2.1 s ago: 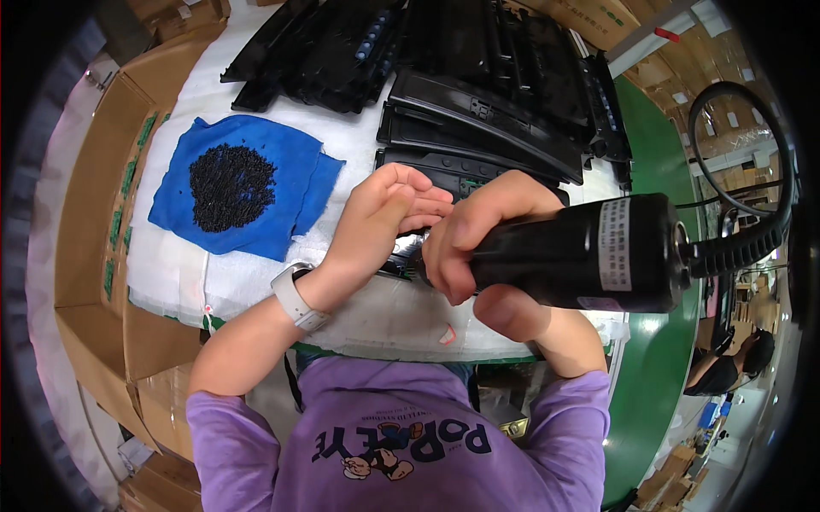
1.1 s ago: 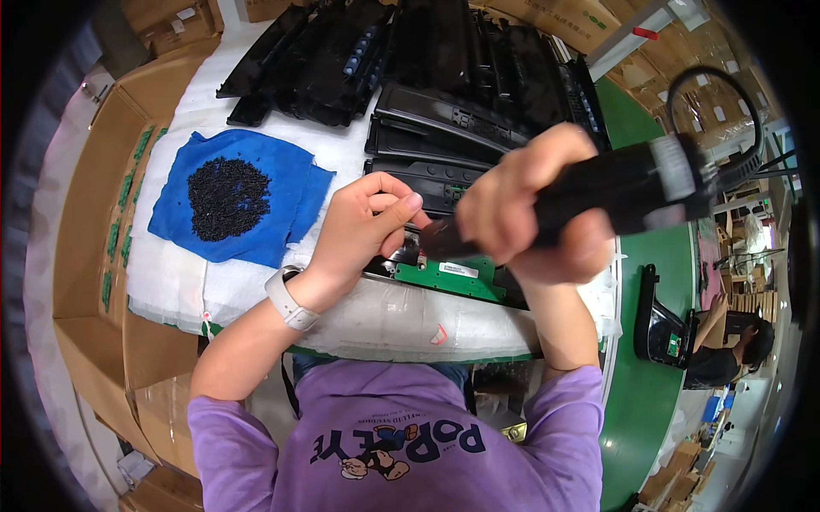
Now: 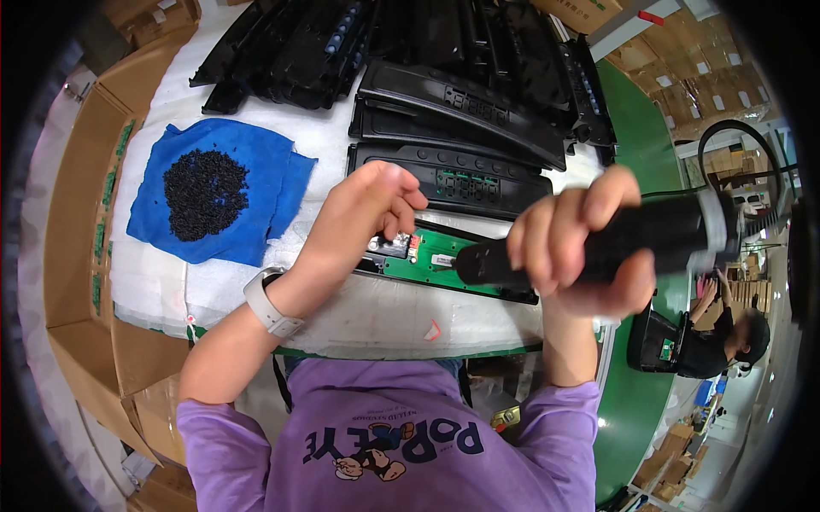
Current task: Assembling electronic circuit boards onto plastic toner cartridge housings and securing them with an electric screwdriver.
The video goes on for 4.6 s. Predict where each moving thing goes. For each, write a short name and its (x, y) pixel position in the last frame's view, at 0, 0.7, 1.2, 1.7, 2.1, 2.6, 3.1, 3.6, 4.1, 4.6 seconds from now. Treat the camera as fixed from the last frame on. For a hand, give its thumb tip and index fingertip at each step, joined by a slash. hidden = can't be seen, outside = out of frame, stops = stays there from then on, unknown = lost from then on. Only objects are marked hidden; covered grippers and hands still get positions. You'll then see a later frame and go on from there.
black electric screwdriver: (602, 241) (581, 327) (572, 328) (630, 255) (622, 258) (612, 253) (598, 238) (575, 263) (615, 244) (608, 242)
left hand: (402, 183)/(416, 188) (406, 188)/(423, 193) (402, 187)/(414, 200) (429, 236)/(422, 238) (428, 242)/(428, 244) (428, 248)/(427, 257) (399, 194)/(417, 198) (408, 198)/(416, 210) (423, 224)/(429, 223) (430, 249)/(437, 242)
right hand: (661, 270)/(600, 210) (504, 380)/(513, 323) (502, 381)/(507, 306) (706, 276)/(673, 212) (691, 277)/(662, 221) (683, 262)/(651, 205) (564, 261)/(541, 207) (455, 282)/(493, 265) (690, 253)/(655, 201) (678, 239)/(644, 198)

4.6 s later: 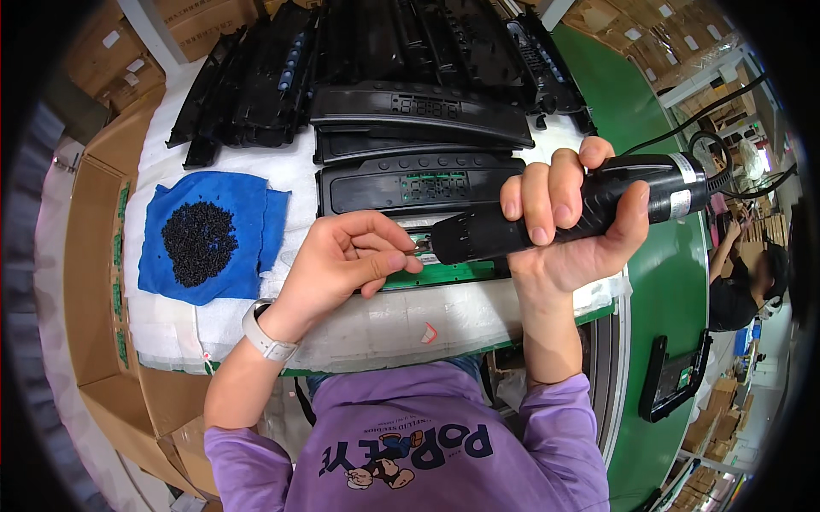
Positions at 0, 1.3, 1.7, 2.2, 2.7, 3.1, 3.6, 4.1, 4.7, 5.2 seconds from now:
black electric screwdriver: (570, 209) (534, 162) (575, 190) (574, 210) (571, 208) (575, 219) (597, 225) (575, 250) (591, 239) (580, 237)
left hand: (401, 255)/(409, 247) (371, 212)/(388, 213) (374, 215)/(382, 222) (403, 254)/(397, 258) (406, 264)/(405, 273) (405, 261)/(403, 279) (365, 216)/(384, 211) (360, 207)/(371, 219) (403, 249)/(401, 259) (409, 266)/(403, 263)
right hand: (651, 186)/(597, 151) (453, 191)/(469, 167) (568, 198)/(526, 165) (661, 194)/(613, 157) (640, 177)/(592, 149) (650, 195)/(594, 162) (551, 253)/(538, 207) (467, 292)/(499, 245) (682, 246)/(638, 176) (665, 237)/(624, 180)

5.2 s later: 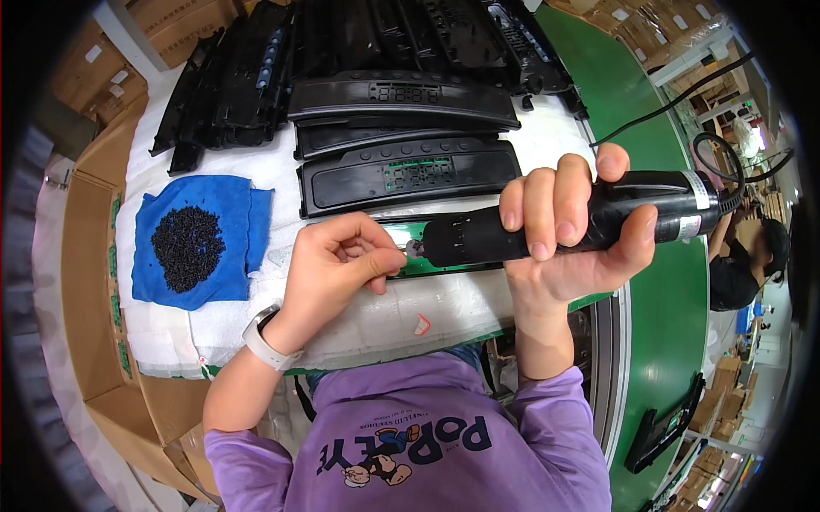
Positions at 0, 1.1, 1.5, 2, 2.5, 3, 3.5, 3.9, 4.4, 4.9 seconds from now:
black electric screwdriver: (570, 220) (559, 155) (588, 198) (568, 210) (568, 214) (595, 250) (579, 296) (566, 284) (583, 269) (573, 243)
left hand: (396, 258)/(390, 255) (343, 200)/(357, 210) (374, 223)/(378, 219) (390, 243)/(391, 243) (390, 241)/(394, 250) (363, 216)/(383, 220) (367, 230)/(384, 223) (366, 223)/(385, 221) (339, 199)/(390, 187) (378, 233)/(404, 230)
right hand: (663, 217)/(615, 157) (481, 173)/(493, 154) (649, 197)/(592, 141) (658, 194)/(609, 151) (659, 202)/(609, 153) (610, 277)/(569, 206) (490, 335)/(513, 281) (474, 324)/(498, 279) (669, 344)/(629, 241) (680, 287)/(631, 201)

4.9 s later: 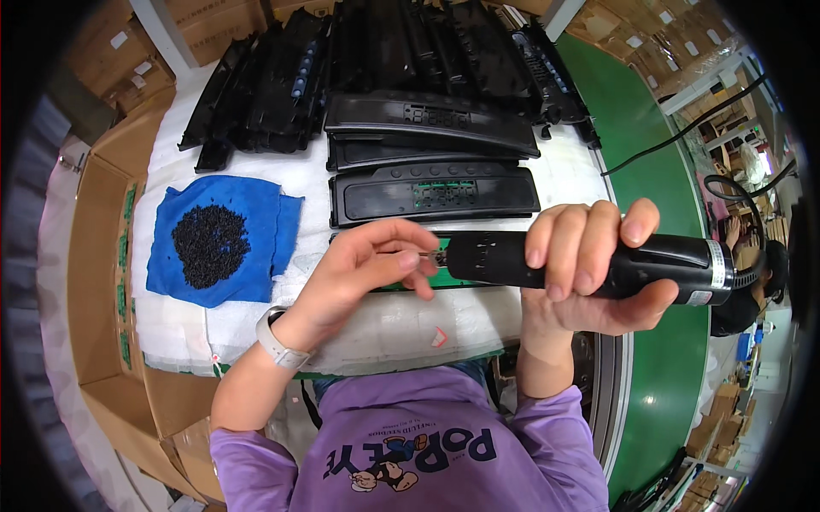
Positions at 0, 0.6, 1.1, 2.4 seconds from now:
black electric screwdriver: (589, 264) (606, 259) (635, 259) (689, 356)
black plastic housing with green circuit board: (436, 262) (436, 262) (444, 260) (459, 211)
left hand: (411, 247)/(432, 247) (427, 299)/(427, 288) (428, 300)/(438, 264) (434, 250)/(433, 237)
right hand: (678, 302)/(640, 228) (671, 288)/(617, 224) (634, 279)/(602, 221) (709, 397)/(708, 354)

